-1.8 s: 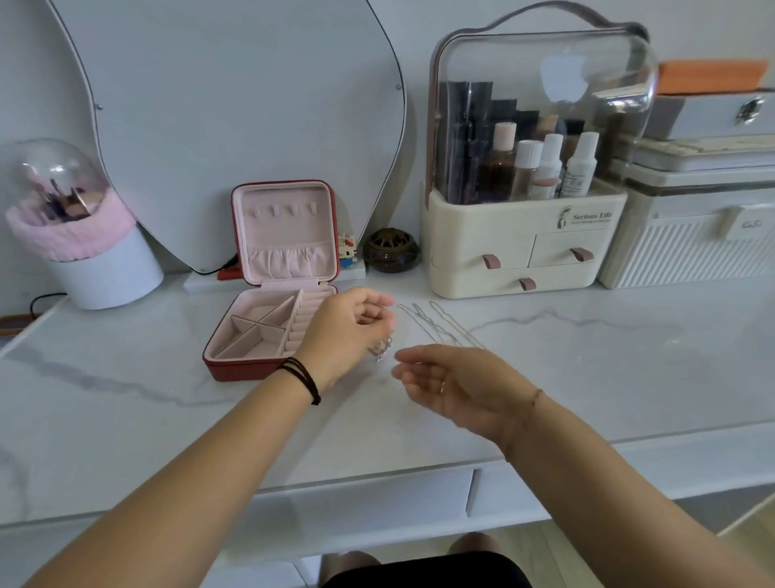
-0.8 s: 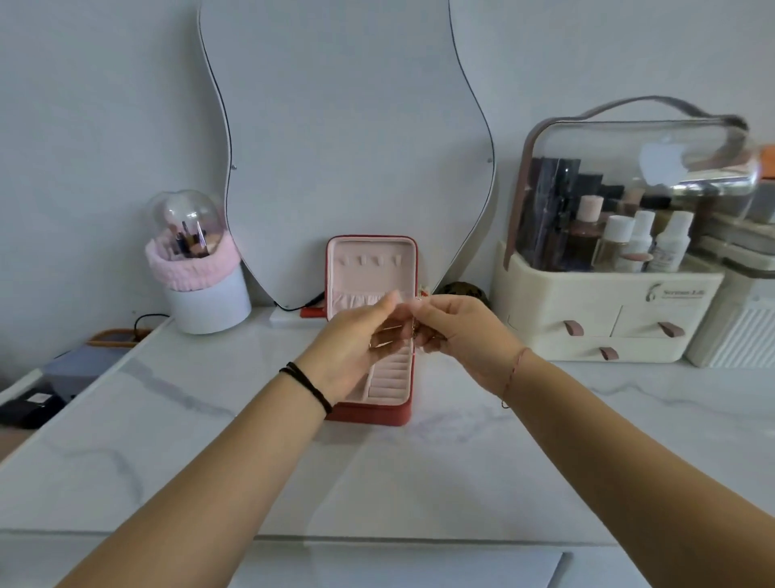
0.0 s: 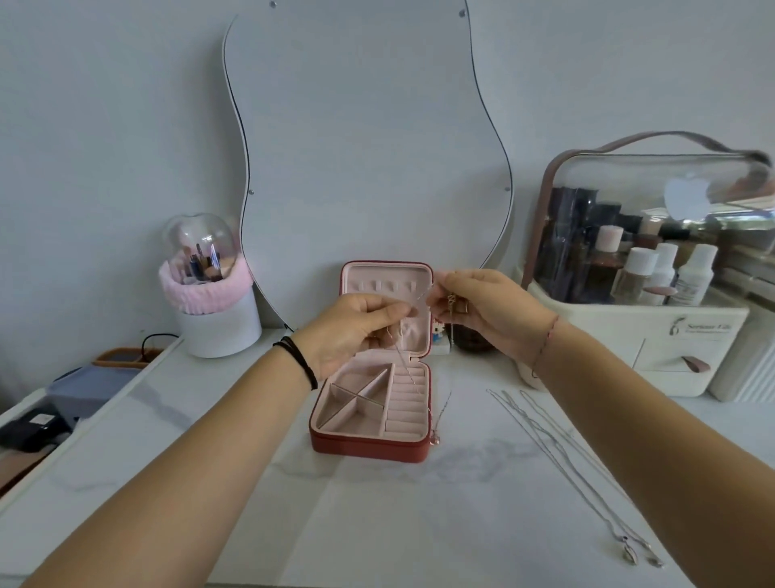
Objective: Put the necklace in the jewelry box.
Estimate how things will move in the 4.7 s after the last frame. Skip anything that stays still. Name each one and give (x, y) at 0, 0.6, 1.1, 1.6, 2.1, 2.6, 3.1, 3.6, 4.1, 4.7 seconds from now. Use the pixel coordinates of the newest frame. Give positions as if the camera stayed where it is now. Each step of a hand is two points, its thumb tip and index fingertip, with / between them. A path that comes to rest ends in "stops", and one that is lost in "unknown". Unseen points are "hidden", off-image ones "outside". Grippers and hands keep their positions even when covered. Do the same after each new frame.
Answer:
thin silver pendant necklace: (431, 394) (379, 317) (364, 320) (358, 317) (382, 324) (365, 298) (359, 302) stops
left hand: (407, 309)/(415, 313) (367, 268)/(370, 274) (350, 274)/(342, 283) (352, 305)/(355, 315) (351, 309)/(354, 322) (350, 310)/(356, 321) (350, 306)/(356, 322) (362, 309)/(364, 312) (431, 343)/(447, 371) (427, 346)/(445, 374)
right hand: (433, 274)/(431, 296) (380, 276)/(381, 284) (379, 276)/(379, 279) (358, 315)/(360, 329) (389, 332)/(381, 346) (387, 260)/(374, 270) (373, 278)/(361, 285) (463, 344)/(462, 351) (501, 396)/(504, 394) (501, 393)/(509, 402)

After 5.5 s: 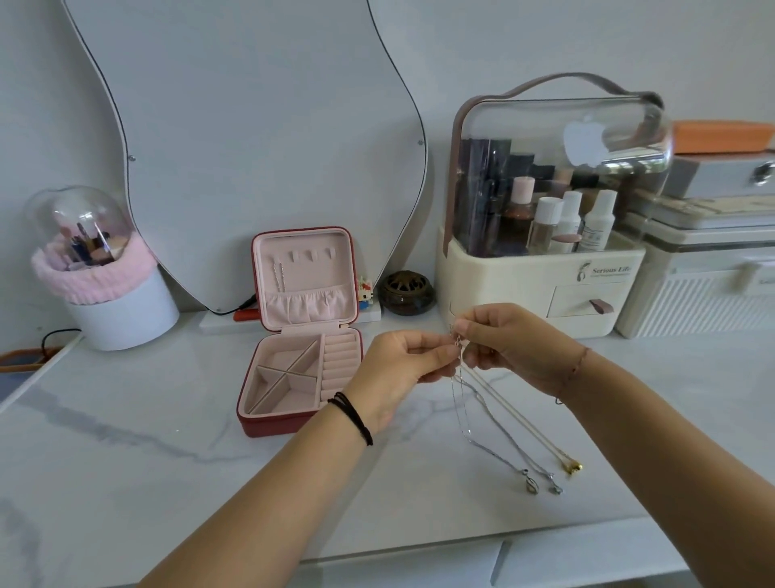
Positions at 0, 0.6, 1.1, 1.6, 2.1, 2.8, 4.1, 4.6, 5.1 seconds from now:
silver necklace with oval pendant: (470, 430) (406, 354) (316, 306) (312, 312) (314, 325) (310, 280) (296, 272) stops
silver necklace with round pendant: (505, 433) (505, 433) (505, 433) (505, 433) (505, 433) (505, 433) (505, 433) (505, 430) (461, 419)
left hand: (457, 350)/(459, 345) (382, 275)/(374, 279) (289, 243)/(293, 244) (279, 249)/(281, 256) (293, 273)/(303, 277) (279, 274)/(292, 295) (399, 329)/(412, 347) (389, 326)/(406, 347) (427, 357)/(430, 343)
right hand: (452, 324)/(448, 340) (393, 276)/(395, 293) (307, 242)/(318, 249) (312, 241)/(317, 251) (291, 292)/(288, 312) (309, 244)/(298, 259) (449, 364)/(456, 364) (465, 366)/(462, 380) (424, 347)/(422, 351)

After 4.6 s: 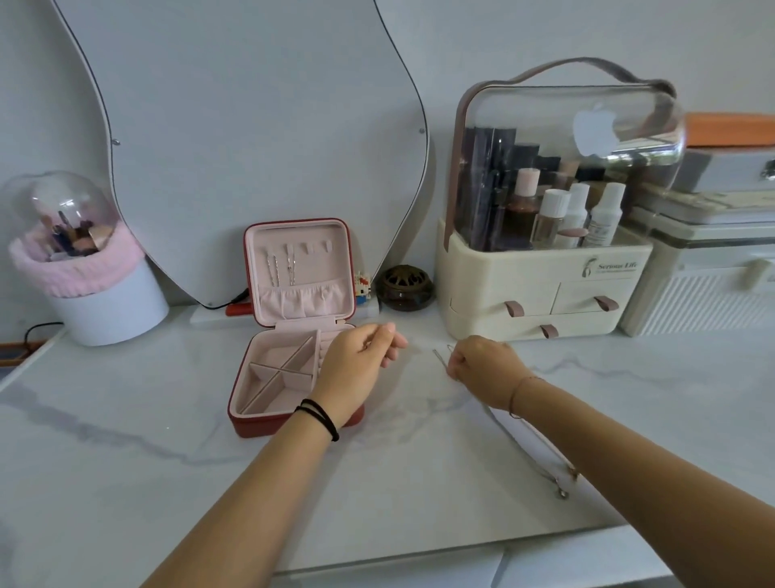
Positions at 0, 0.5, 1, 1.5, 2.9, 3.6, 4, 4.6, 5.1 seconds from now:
silver necklace with round pendant: (506, 430) (461, 420) (449, 413) (450, 411) (301, 287) (304, 284) (297, 303) (300, 256) (303, 265)
left hand: (387, 323)/(405, 344) (427, 355)/(430, 341) (420, 355)/(420, 352) (423, 343)/(433, 356) (286, 232)/(287, 236) (298, 269)/(305, 273) (291, 276)/(293, 299) (291, 264)/(298, 294) (285, 258)/(295, 299)
right hand: (465, 364)/(462, 379) (424, 345)/(422, 348) (430, 361)/(425, 344) (427, 351)/(427, 329) (315, 236)/(324, 244) (315, 267)/(316, 285) (298, 326)/(299, 335) (321, 220)/(307, 228) (329, 259)/(318, 267)

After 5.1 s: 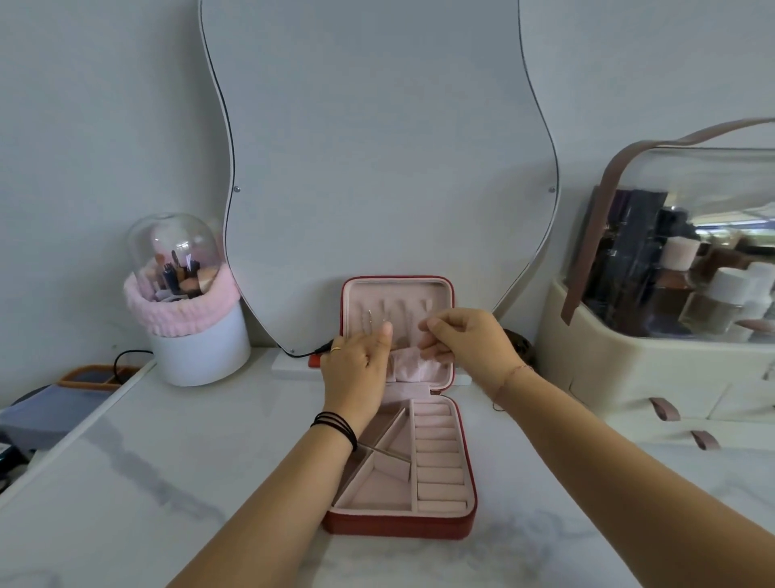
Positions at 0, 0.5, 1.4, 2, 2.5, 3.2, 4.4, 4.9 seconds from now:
gold pendant necklace: (695, 569) (695, 569) (711, 583) outside (641, 496) (438, 366) (436, 389) (442, 339)
left hand: (389, 319)/(391, 363) (531, 381)/(548, 401) (583, 488)/(589, 508) (612, 491)/(615, 499) (542, 337)/(555, 355) (423, 294)/(425, 298) (407, 333)/(410, 345) (399, 330)/(414, 361)
right hand: (434, 322)/(421, 330) (618, 465)/(624, 470) (630, 476)/(634, 499) (625, 463)/(607, 470) (591, 346)/(589, 372) (438, 296)/(442, 305) (429, 405)/(427, 425) (454, 305)/(436, 320)

